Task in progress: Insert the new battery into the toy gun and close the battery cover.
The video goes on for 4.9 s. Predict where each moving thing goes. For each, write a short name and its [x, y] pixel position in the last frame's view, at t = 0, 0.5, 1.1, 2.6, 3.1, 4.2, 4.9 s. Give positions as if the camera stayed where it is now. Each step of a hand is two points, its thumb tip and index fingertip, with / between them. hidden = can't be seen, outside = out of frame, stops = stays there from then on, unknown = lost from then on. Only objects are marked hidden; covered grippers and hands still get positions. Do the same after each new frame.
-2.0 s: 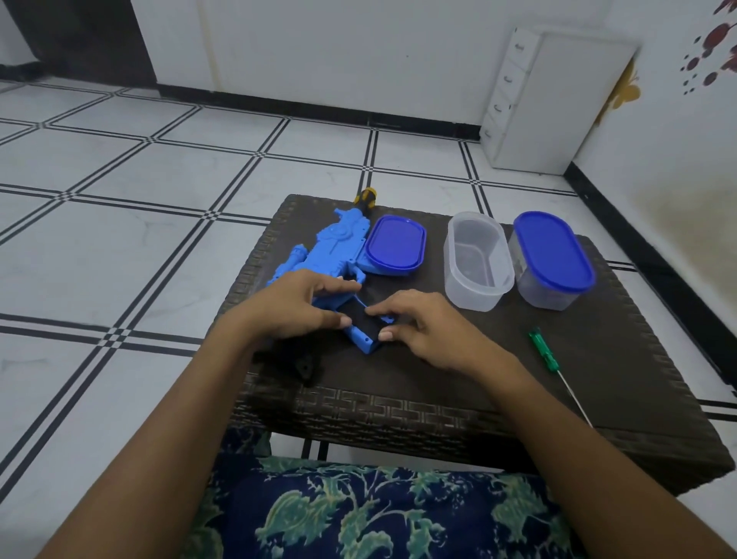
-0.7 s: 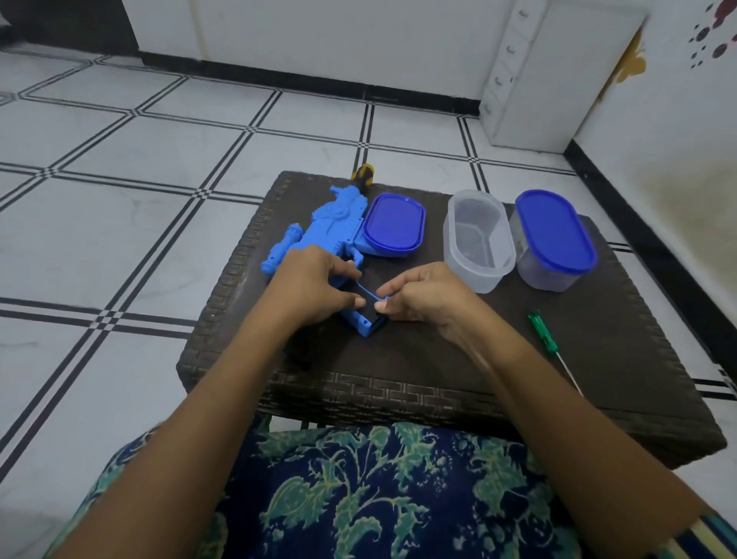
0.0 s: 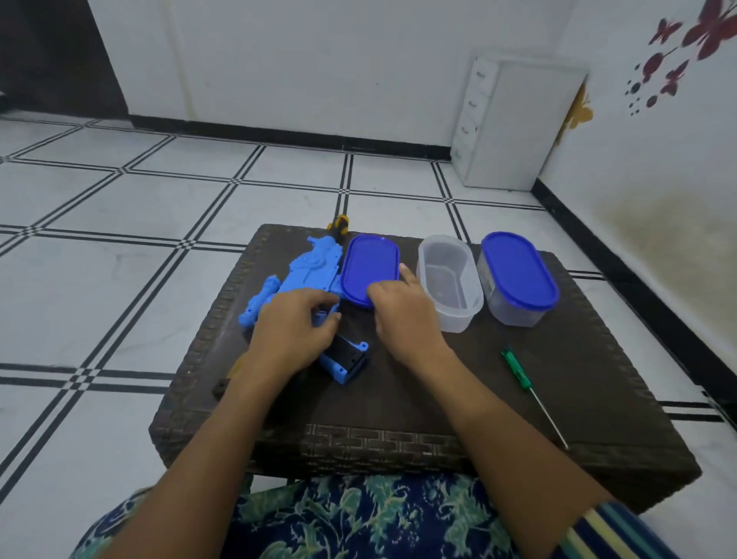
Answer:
blue oval lid: [371, 267] [420, 231] [457, 259] [458, 275] stops
left hand: [335, 313]/[337, 296] [393, 256]/[391, 247] [431, 262]/[432, 266] [435, 241]/[426, 247] [402, 265]/[398, 276] [333, 342]/[336, 332] [336, 343]/[336, 331]
right hand: [390, 314]/[379, 303] [453, 244]/[470, 229] [481, 283]/[484, 288] [481, 242]/[478, 237] [455, 277]/[450, 284] [357, 349]/[356, 354] [360, 351]/[356, 355]

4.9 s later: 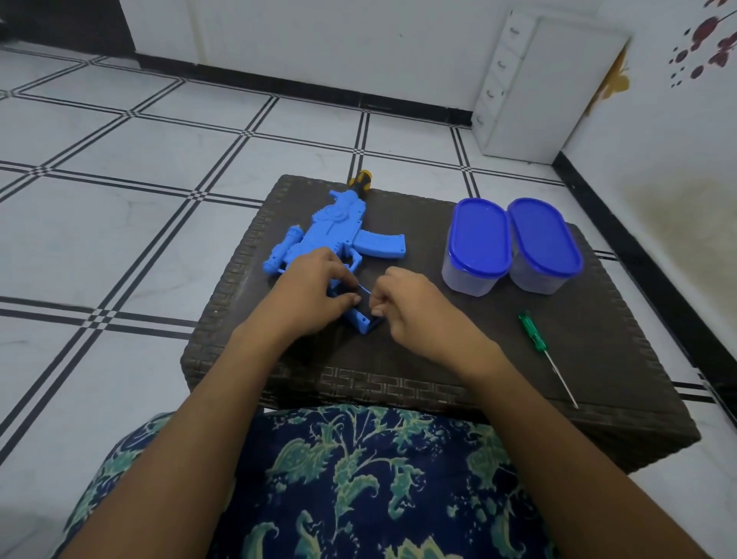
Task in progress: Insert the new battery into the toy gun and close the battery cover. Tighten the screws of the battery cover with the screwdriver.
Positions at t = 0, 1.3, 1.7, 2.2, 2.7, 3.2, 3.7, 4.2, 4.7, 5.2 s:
green-handled screwdriver: [541, 347] [429, 256] [409, 259] [400, 260] stops
left hand: [359, 295]/[360, 283] [374, 331]/[379, 293] [371, 326]/[378, 287] [371, 326]/[377, 288] [372, 327]/[378, 289] [373, 327]/[378, 290] [377, 326]/[378, 290] [377, 322]/[378, 289] stops
right hand: [383, 304]/[379, 308] [440, 238]/[435, 214] [411, 240]/[418, 216] [400, 243]/[413, 217] [392, 244]/[398, 205] [398, 254]/[399, 204] [392, 250]/[401, 203] [393, 249]/[401, 206] [398, 246]/[405, 210] [397, 244]/[404, 208]

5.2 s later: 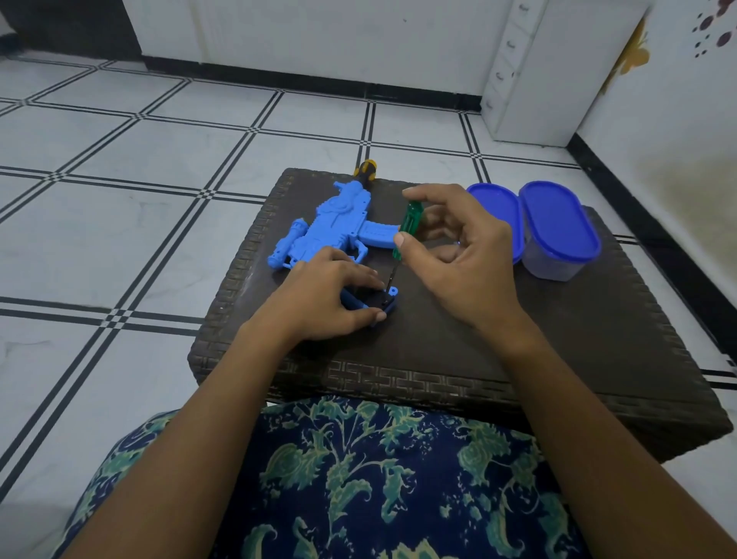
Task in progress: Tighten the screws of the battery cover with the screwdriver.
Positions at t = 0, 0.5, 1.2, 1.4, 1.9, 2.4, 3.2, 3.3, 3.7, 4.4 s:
green-handled screwdriver: [401, 247] [405, 249] [429, 236] [451, 235] [428, 257] [431, 256] [413, 251] [411, 252] stops
left hand: [383, 312]/[383, 280] [395, 308]/[390, 286] [389, 303]/[389, 297] [386, 310]/[386, 297] [386, 299]/[385, 302] [385, 302]/[390, 296] [391, 303]/[389, 291] stops
right hand: [399, 232]/[406, 194] [405, 230]/[414, 194] [436, 215]/[452, 185] [462, 208]/[478, 182] [428, 236]/[434, 203] [432, 232]/[441, 200] [418, 230]/[431, 195] [415, 231]/[426, 196] [404, 230]/[429, 198] [422, 225]/[416, 199]

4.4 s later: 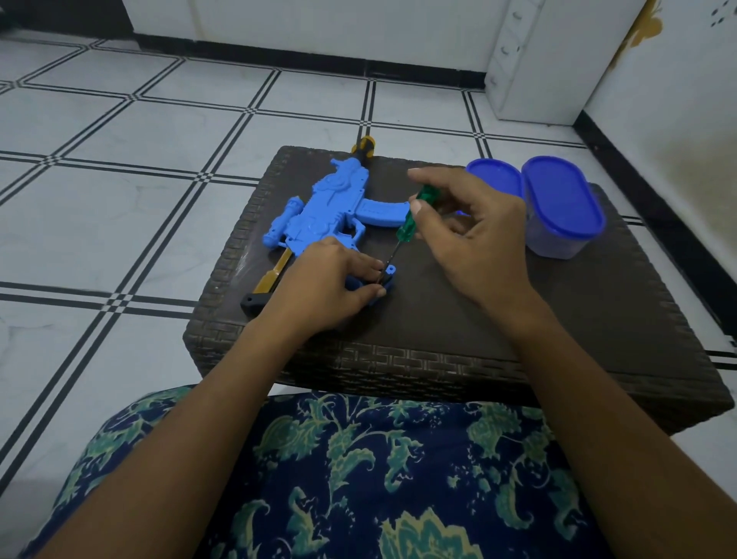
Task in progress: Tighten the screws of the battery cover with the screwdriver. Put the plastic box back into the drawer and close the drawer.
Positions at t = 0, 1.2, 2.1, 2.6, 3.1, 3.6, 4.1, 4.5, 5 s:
green-handled screwdriver: [407, 232] [407, 230] [410, 234] [402, 233] [407, 233] [425, 223] [455, 227] [434, 272] [435, 293]
left hand: [383, 287]/[384, 268] [384, 284]/[385, 274] [384, 282]/[386, 274] [384, 282]/[385, 273] [383, 282]/[384, 274] [382, 285]/[385, 271] [382, 291]/[379, 262] [380, 293]/[378, 266] [412, 250]/[409, 217]
right hand: [420, 199]/[414, 172] [419, 201]/[413, 165] [415, 205]/[413, 172] [402, 211]/[404, 172] [408, 215]/[413, 178] [428, 203]/[439, 171] [463, 223]/[479, 223] [439, 283]/[460, 286] [446, 272]/[460, 279]

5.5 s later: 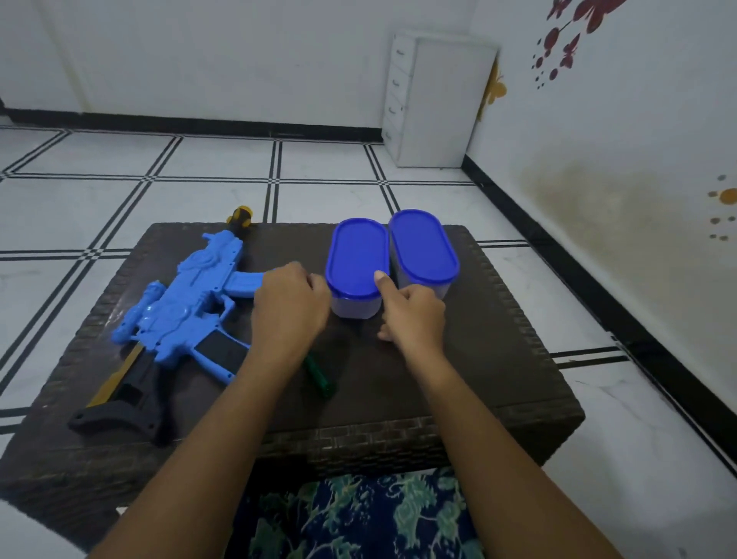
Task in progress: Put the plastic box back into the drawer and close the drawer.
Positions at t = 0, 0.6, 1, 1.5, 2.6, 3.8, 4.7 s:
blue oval lid: [358, 257] [375, 269] [375, 266] [357, 267] [327, 203] hidden hidden
clear oval plastic box: [356, 296] [357, 312] [361, 316] [347, 318] [338, 279] outside outside
plastic box with blue lid: [423, 254] [423, 254] [423, 254] [423, 256] [397, 237] outside outside
green-handled screwdriver: [313, 369] [310, 279] [311, 274] [301, 273] [296, 240] outside outside
left hand: [315, 270]/[307, 298] [306, 277]/[311, 296] [358, 263]/[344, 281] [344, 259]/[332, 279] [329, 226]/[330, 242] outside outside
right hand: [378, 269]/[385, 308] [393, 294]/[396, 312] [399, 289]/[403, 307] [441, 254]/[444, 276] [423, 254]/[427, 260] unknown

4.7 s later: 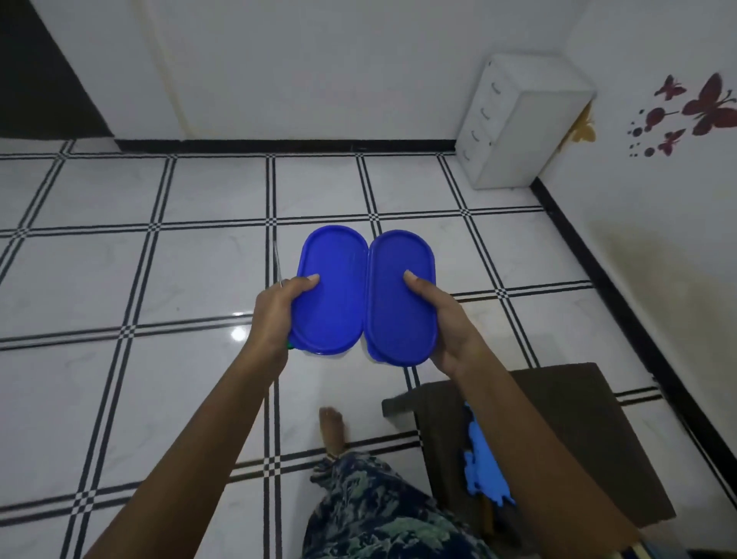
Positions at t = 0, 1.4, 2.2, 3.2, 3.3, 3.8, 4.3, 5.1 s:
blue oval lid: [330, 288] [455, 11] [471, 51] [475, 64] [472, 62] [481, 59] [485, 77] [482, 94]
clear oval plastic box: [328, 326] [449, 20] [466, 54] [470, 67] [467, 65] [471, 62] [475, 79] [476, 96]
plastic box with blue lid: [401, 297] [477, 19] [482, 60] [481, 83] [478, 81] [491, 74] [490, 88] [494, 87]
green-handled screwdriver: [280, 278] [440, 1] [465, 40] [470, 53] [468, 50] [471, 51] [474, 68] [479, 84]
white drawer with metal handle: [496, 89] [496, 89] [496, 89] [494, 64] [493, 59] [490, 37] stops
left hand: [319, 278]/[317, 279] [455, 1]/[451, 10] [474, 42]/[469, 47] [476, 56]/[475, 60] [474, 53]/[474, 58] [484, 49]/[484, 56] [490, 67]/[488, 74] [476, 85]/[475, 86]
right hand: [402, 280]/[391, 285] [482, 7]/[475, 18] [487, 49]/[487, 63] [483, 75]/[480, 84] [481, 73]/[477, 82] [497, 64]/[493, 76] [497, 79]/[493, 90] [489, 84]/[495, 94]

